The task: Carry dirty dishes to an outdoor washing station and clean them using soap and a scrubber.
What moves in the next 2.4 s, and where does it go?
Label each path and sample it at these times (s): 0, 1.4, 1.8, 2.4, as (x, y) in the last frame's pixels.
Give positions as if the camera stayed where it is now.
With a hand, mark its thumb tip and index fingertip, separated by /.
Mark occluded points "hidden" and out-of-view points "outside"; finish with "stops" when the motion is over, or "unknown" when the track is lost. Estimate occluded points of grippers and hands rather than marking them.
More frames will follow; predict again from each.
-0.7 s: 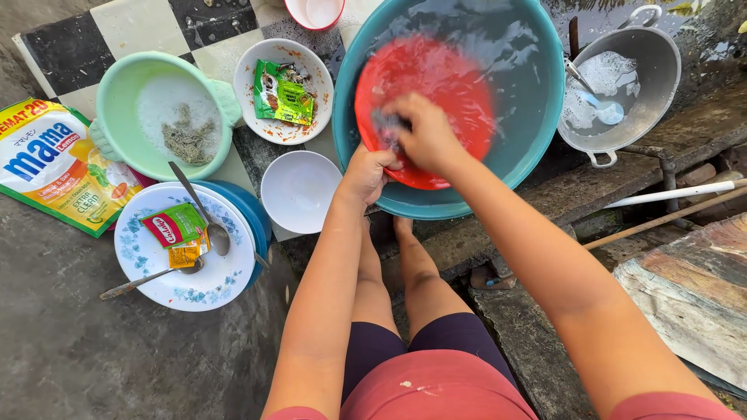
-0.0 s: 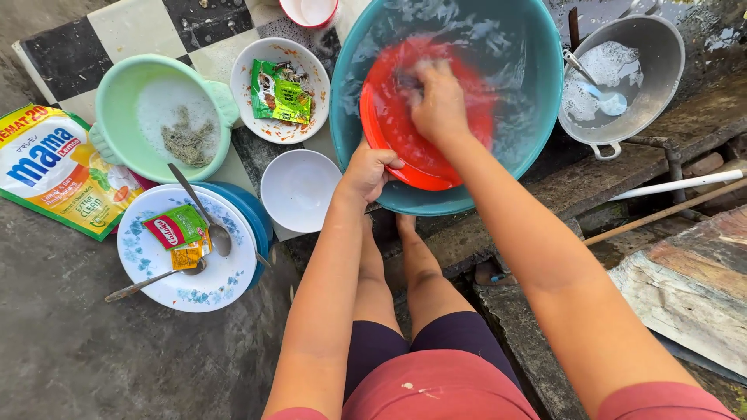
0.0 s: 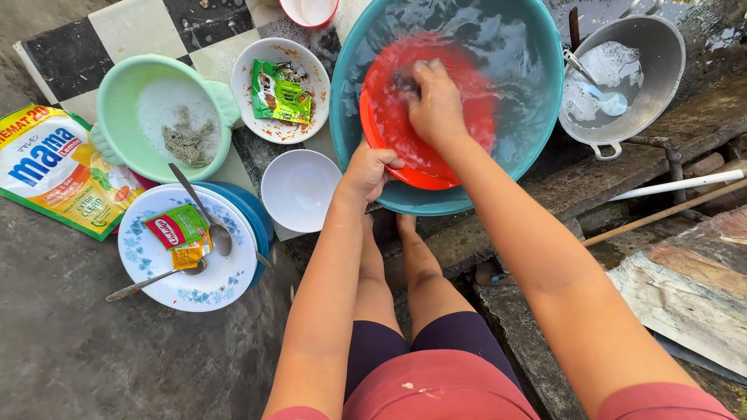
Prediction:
gray scrubber: (409, 84) (458, 60) (390, 107) (478, 115)
right hand: (407, 97)/(410, 80) (438, 77)/(439, 57) (385, 105)/(391, 88) (482, 127)/(476, 109)

